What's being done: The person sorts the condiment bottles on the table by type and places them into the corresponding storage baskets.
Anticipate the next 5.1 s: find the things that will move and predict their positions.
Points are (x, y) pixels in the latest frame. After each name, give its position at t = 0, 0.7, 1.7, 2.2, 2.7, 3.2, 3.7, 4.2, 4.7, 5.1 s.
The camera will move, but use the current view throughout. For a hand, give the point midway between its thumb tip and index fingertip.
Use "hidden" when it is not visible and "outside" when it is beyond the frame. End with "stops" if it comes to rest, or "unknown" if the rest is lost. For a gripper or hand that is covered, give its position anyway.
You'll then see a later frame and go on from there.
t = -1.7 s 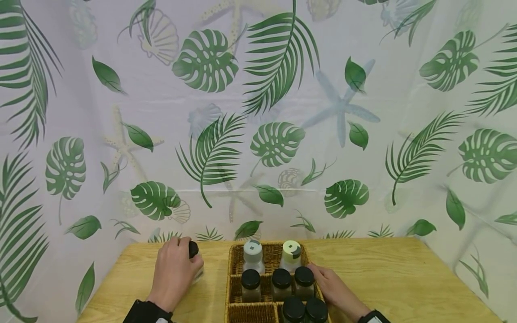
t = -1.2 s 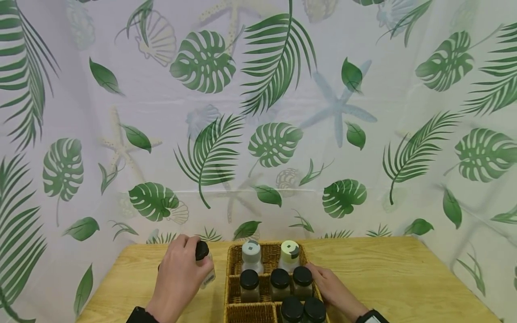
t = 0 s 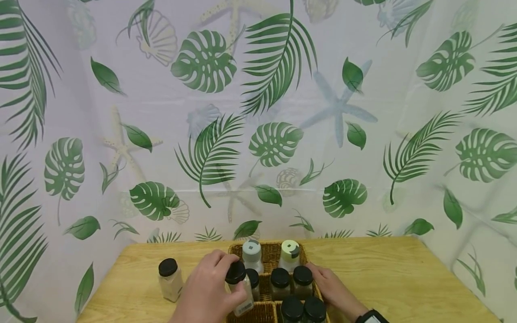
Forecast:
black-lidded glass jar of white seasoning: (239, 288) (261, 308) (266, 314) (261, 313) stops
black-lidded glass jar of beige seasoning: (170, 280) (170, 280) (170, 280) (170, 280) (173, 279) (175, 279) (176, 279) (176, 280) (177, 280) (183, 272)
left hand: (250, 264) (272, 289) (282, 302) (254, 272) (203, 246) (193, 250) (191, 256) (190, 257) (191, 258) (196, 252)

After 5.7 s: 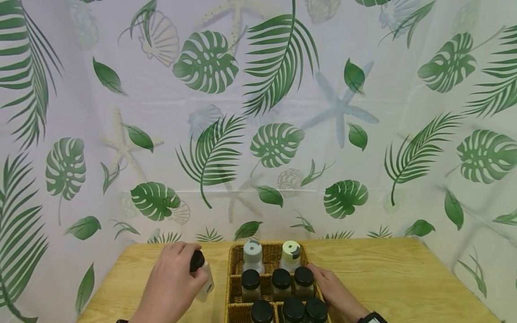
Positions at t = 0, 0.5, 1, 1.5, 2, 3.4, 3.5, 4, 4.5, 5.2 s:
black-lidded glass jar of beige seasoning: (202, 275) (221, 286) (236, 297) (243, 302) (244, 307) (242, 314) (241, 314) (241, 314) (241, 311) hidden
left hand: (215, 251) (233, 262) (248, 274) (257, 281) (257, 289) (260, 295) (256, 286) (242, 277) (242, 276) unknown

